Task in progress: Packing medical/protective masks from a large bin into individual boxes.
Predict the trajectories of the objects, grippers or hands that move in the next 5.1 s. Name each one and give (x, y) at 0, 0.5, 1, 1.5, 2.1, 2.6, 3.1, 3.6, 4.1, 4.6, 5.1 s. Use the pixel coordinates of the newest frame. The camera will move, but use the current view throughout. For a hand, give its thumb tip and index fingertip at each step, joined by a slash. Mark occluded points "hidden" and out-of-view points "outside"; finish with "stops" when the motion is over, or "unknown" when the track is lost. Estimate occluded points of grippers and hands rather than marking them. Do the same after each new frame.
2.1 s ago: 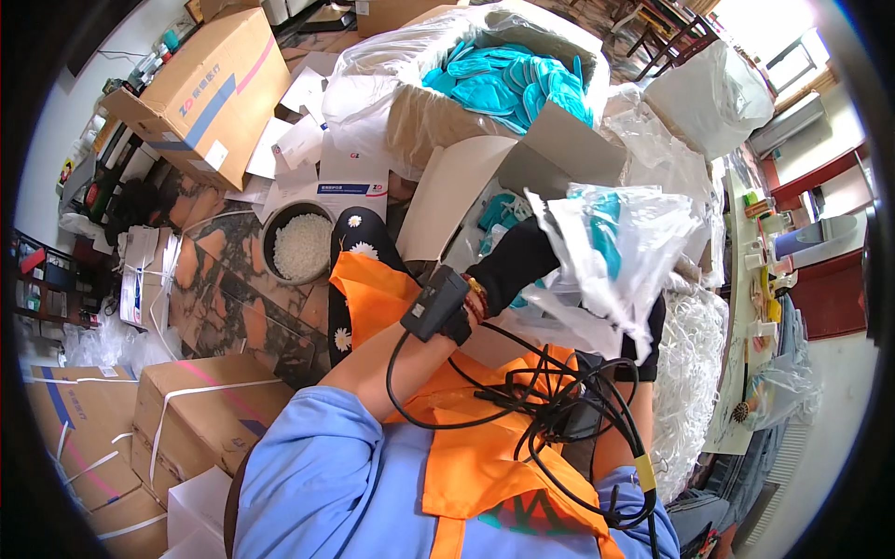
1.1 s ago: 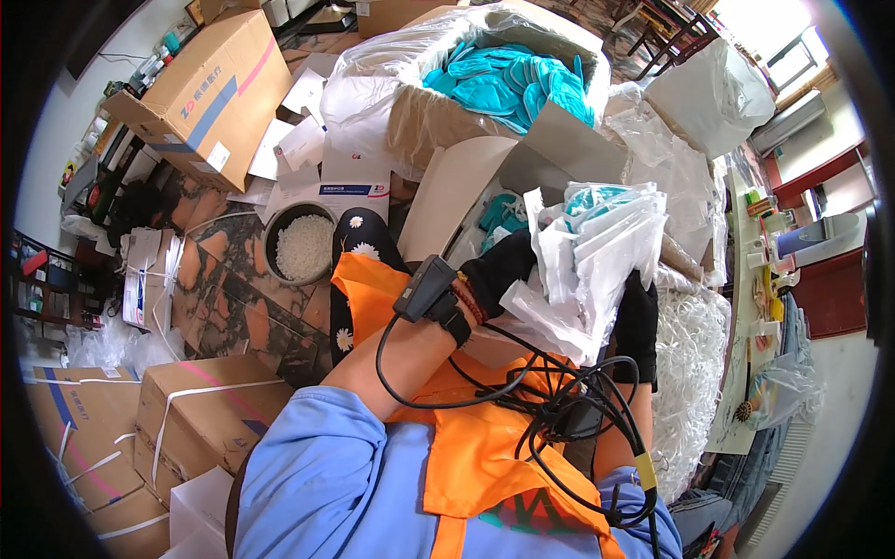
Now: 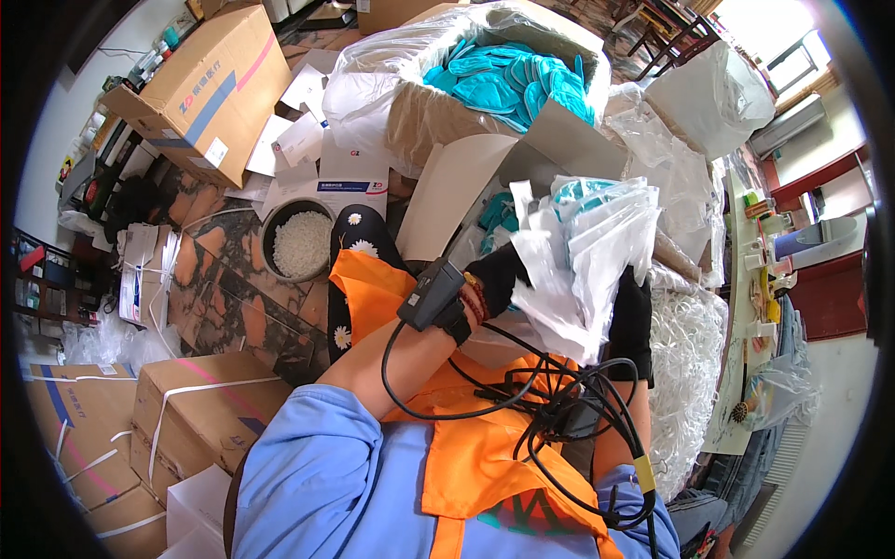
bunch of clear plastic mask wrappers: (587, 259) (645, 265) (620, 265) (588, 264) (592, 260) (598, 259) (583, 259) (585, 259) (576, 261) (617, 247) (629, 256)
left hand: (557, 247)/(569, 239) (522, 238)/(517, 202) (580, 266)/(578, 242) (565, 232)/(574, 218) (537, 219)/(536, 204) (554, 230)/(574, 233) (567, 253)/(585, 252) (569, 255)/(582, 245) (570, 259)/(578, 237) (543, 246)/(540, 214) (576, 236)/(571, 219)
right hand: (626, 269)/(617, 258) (670, 291)/(669, 275) (654, 269)/(645, 255) (622, 265)/(616, 260) (644, 267)/(640, 260) (639, 268)/(638, 256) (628, 272)/(629, 261) (627, 270)/(626, 260) (615, 270)/(613, 260) (656, 260)/(649, 251) unknown

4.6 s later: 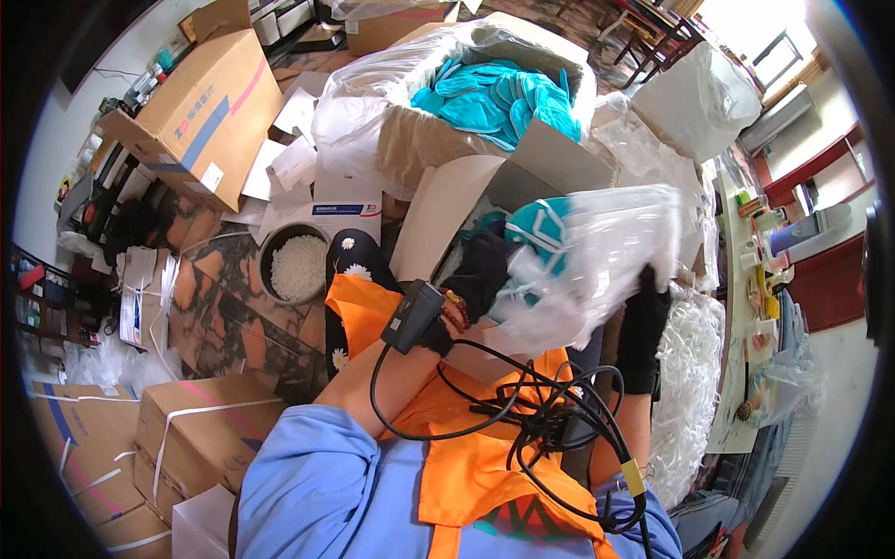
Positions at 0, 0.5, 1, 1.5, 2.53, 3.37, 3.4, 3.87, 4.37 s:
bunch of clear plastic mask wrappers: (608, 259) (619, 267) (632, 278) (595, 279) (749, 262) (702, 158) (694, 159) (671, 189) (671, 189)
small stack of teal folded masks: hidden hidden hidden hidden (525, 253) (516, 291) (512, 290) (512, 287) (540, 260)
bunch of white elastic straps: hidden hidden hidden hidden (524, 257) (520, 291) (517, 291) (520, 290) (565, 259)
left hand: (534, 262)/(530, 231) (565, 251)/(559, 235) (562, 259)/(563, 254) (555, 257)/(555, 235) (505, 264)/(501, 239) (501, 299)/(497, 268) (501, 299)/(496, 267) (494, 272)/(485, 238) (504, 247)/(500, 231)

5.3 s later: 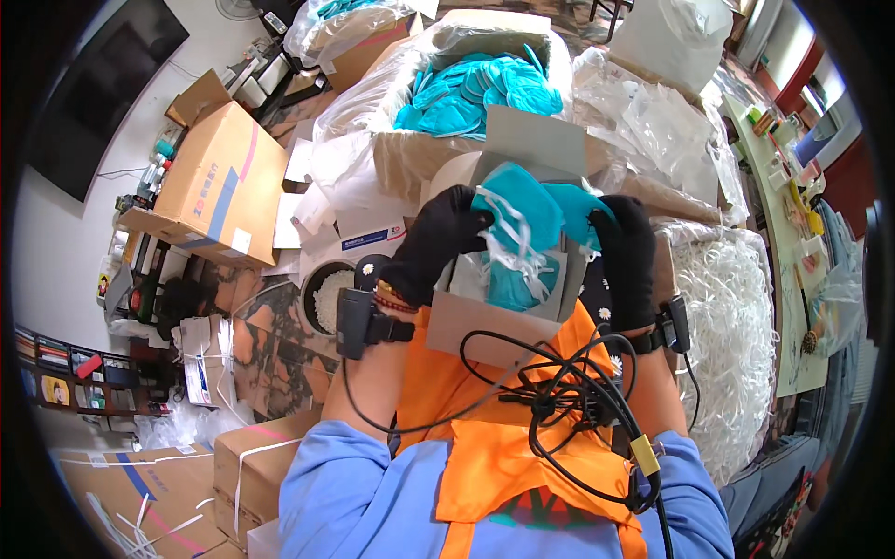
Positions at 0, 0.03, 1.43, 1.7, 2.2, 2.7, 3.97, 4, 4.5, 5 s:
small stack of teal folded masks: (538, 210) (537, 205) (580, 198) (583, 221) (554, 223) (528, 225) (516, 248) (516, 248) (532, 252) (516, 254)
bunch of white elastic straps: (515, 240) (511, 243) (551, 237) (519, 222) (545, 243) (534, 231) hidden hidden hidden hidden
left hand: (489, 216)/(492, 208) (486, 217)/(489, 210) (542, 248)/(543, 229) (476, 214)/(464, 191) (525, 234)/(533, 207) (527, 240)/(523, 223) (532, 263)/(509, 252) (533, 262)/(509, 253) (539, 257)/(521, 260) (526, 248)/(502, 258)
right hand: (598, 218)/(601, 209) (596, 218)/(599, 208) (604, 214)/(599, 186) (608, 229)/(594, 205) (591, 214)/(586, 201) (531, 240)/(536, 227) (526, 245)/(530, 241) (526, 243)/(531, 241) (538, 206)/(544, 214) (518, 183)/(524, 192)

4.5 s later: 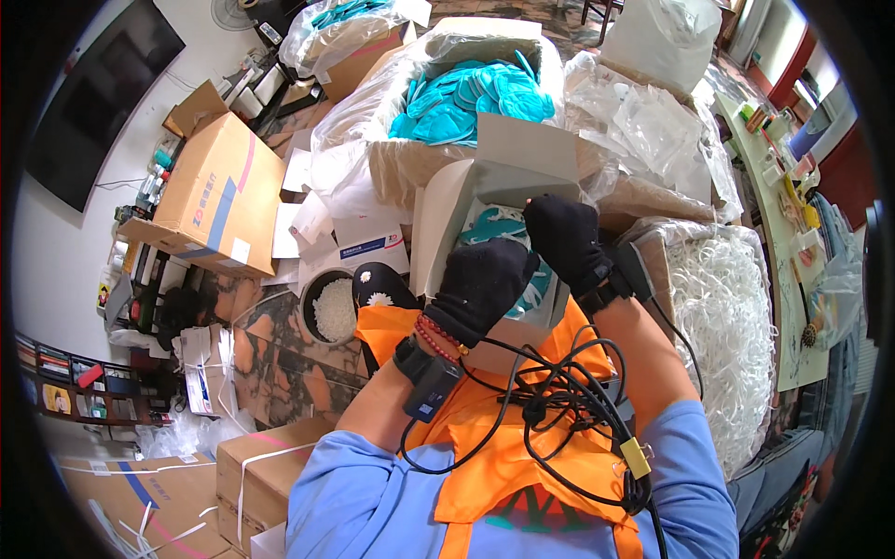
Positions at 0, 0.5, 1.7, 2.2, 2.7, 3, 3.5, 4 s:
small stack of teal folded masks: (526, 256) (509, 257) (476, 207) (485, 211) (488, 218) (492, 224) (507, 236) (501, 237)
bunch of white elastic straps: hidden hidden (499, 230) (506, 244) (512, 247) (523, 239) (536, 257) (572, 231)
left hand: (532, 260)/(515, 264) (519, 251)/(496, 262) (454, 214)/(472, 217) (477, 216)/(482, 216) (470, 217)/(473, 231) (489, 250)/(481, 225) (513, 274)/(511, 242) (501, 263)/(499, 244)
right hand: (531, 210)/(537, 218) (511, 189)/(518, 197) (505, 251)/(501, 247) (484, 261)/(486, 249) (533, 253)/(522, 262) (549, 223)/(536, 218) (550, 240)/(543, 231) (596, 192)/(589, 197)

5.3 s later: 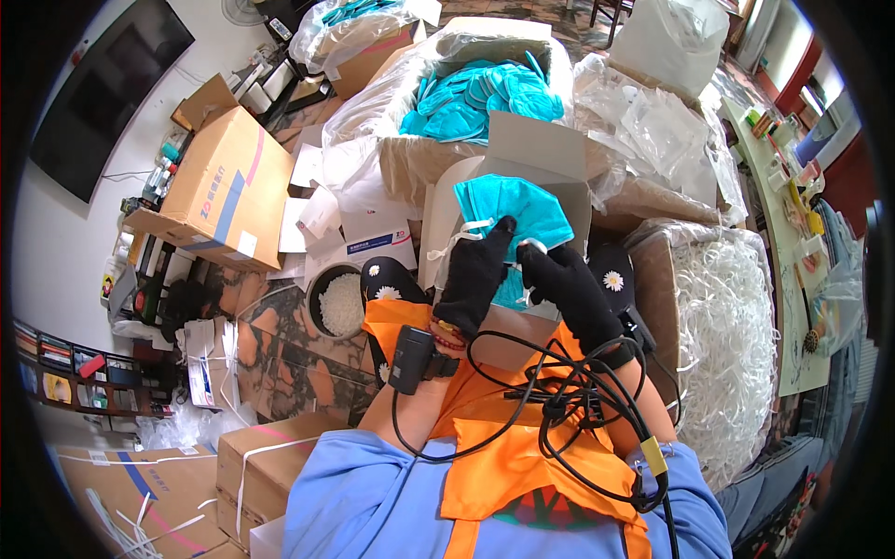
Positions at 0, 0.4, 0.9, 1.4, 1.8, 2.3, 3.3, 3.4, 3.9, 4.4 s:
small white open cardboard box: (515, 240) (515, 240) (515, 240) (515, 240) (515, 240) (515, 240) (515, 240) (515, 240) (515, 240) (489, 222)
small stack of teal folded masks: (513, 214) (511, 233) (522, 220) (553, 303) (548, 312) (531, 317) (496, 254) (493, 254) (512, 256) (457, 221)
bunch of white elastic straps: (531, 249) (564, 235) (609, 185) (548, 188) (522, 217) (538, 270) (509, 273) (503, 276) (547, 205) (518, 226)
left hand: (507, 230)/(512, 240) (526, 276)/(525, 250) (515, 240)/(515, 264) (529, 318)/(533, 324) (530, 326)/(522, 315) (520, 309)/(515, 302) (498, 206)/(500, 199) (489, 205)/(492, 196) (524, 226)/(530, 210) (465, 166)/(473, 194)
right hand: (526, 252)/(521, 264) (562, 234)/(554, 229) (623, 186)/(615, 179) (536, 212)/(534, 201) (513, 245)/(496, 220) (540, 286)/(543, 282) (492, 295)/(501, 304) (491, 309)/(500, 315) (527, 218)/(515, 223) (500, 251)/(517, 238)

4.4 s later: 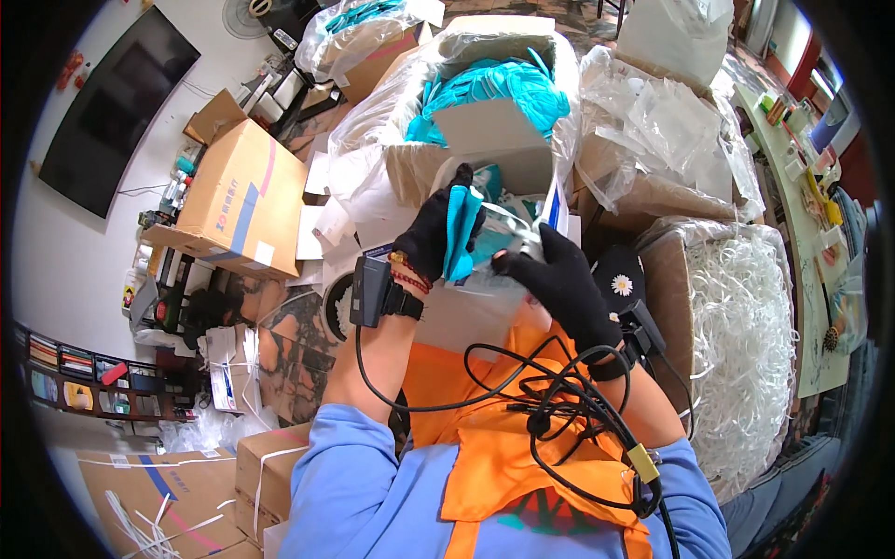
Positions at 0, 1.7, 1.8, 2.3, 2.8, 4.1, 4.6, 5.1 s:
small white open cardboard box: (492, 231) (517, 242) stops
small stack of teal folded masks: (460, 231) (443, 155) stops
bunch of white elastic straps: (520, 235) (561, 206) (571, 203) (576, 218) (588, 219) (540, 262) (533, 275) (563, 275)
left hand: (466, 174)/(476, 202) (551, 217)/(555, 179) (559, 240)/(555, 188) (535, 197)/(587, 214) (563, 233)/(582, 242) (531, 257)/(533, 254) (544, 257)/(544, 280) (551, 277)/(542, 300)
right hand: (500, 262)/(520, 247) (576, 174)/(562, 176) (587, 163)/(574, 160) (603, 190)/(592, 167) (610, 186)/(595, 177) (530, 278)/(530, 294) (553, 267)/(546, 280) (581, 235)/(569, 245)

